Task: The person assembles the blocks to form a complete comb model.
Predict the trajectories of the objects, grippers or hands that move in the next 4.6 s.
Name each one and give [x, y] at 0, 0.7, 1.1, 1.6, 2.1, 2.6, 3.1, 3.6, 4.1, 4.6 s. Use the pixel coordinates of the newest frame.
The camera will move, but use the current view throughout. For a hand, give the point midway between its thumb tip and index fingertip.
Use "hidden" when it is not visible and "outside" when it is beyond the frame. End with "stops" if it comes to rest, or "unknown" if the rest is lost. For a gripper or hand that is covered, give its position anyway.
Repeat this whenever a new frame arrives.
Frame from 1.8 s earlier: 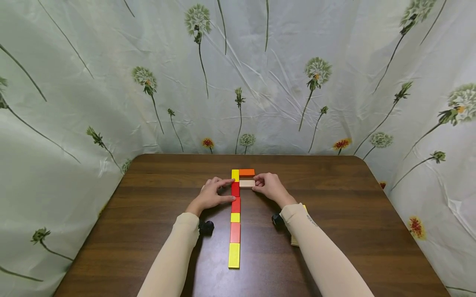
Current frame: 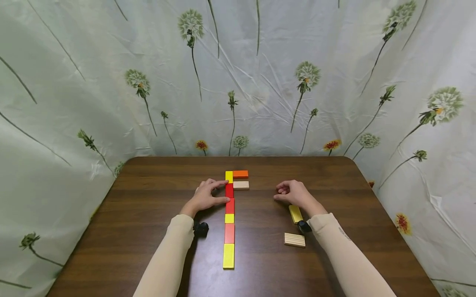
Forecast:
yellow rectangular block: [295, 214] [295, 214] [295, 214] [296, 214] [296, 213] [295, 210] [295, 209] [296, 208] [295, 207] [285, 203]
right hand: [274, 195] [286, 200] [292, 206] [298, 215] [298, 218] [298, 214] [298, 216] [302, 215] [301, 213] [291, 208]

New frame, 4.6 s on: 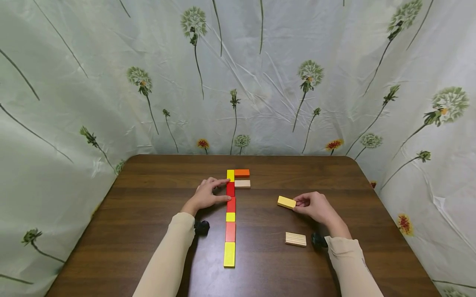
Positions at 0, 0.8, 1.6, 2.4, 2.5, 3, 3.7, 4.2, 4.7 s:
yellow rectangular block: [287, 203] [265, 199] [248, 198] [244, 196] stops
right hand: [292, 208] [270, 202] [254, 201] [249, 199] [249, 199] [248, 199] [253, 199] [262, 201] [279, 210]

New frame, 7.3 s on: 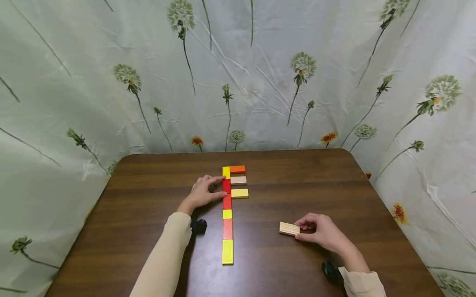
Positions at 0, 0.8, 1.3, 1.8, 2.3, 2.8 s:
striped natural wood block: [289, 229] [265, 210] [253, 206] [244, 205] [240, 205] [240, 205]
right hand: [294, 234] [269, 214] [256, 209] [247, 208] stops

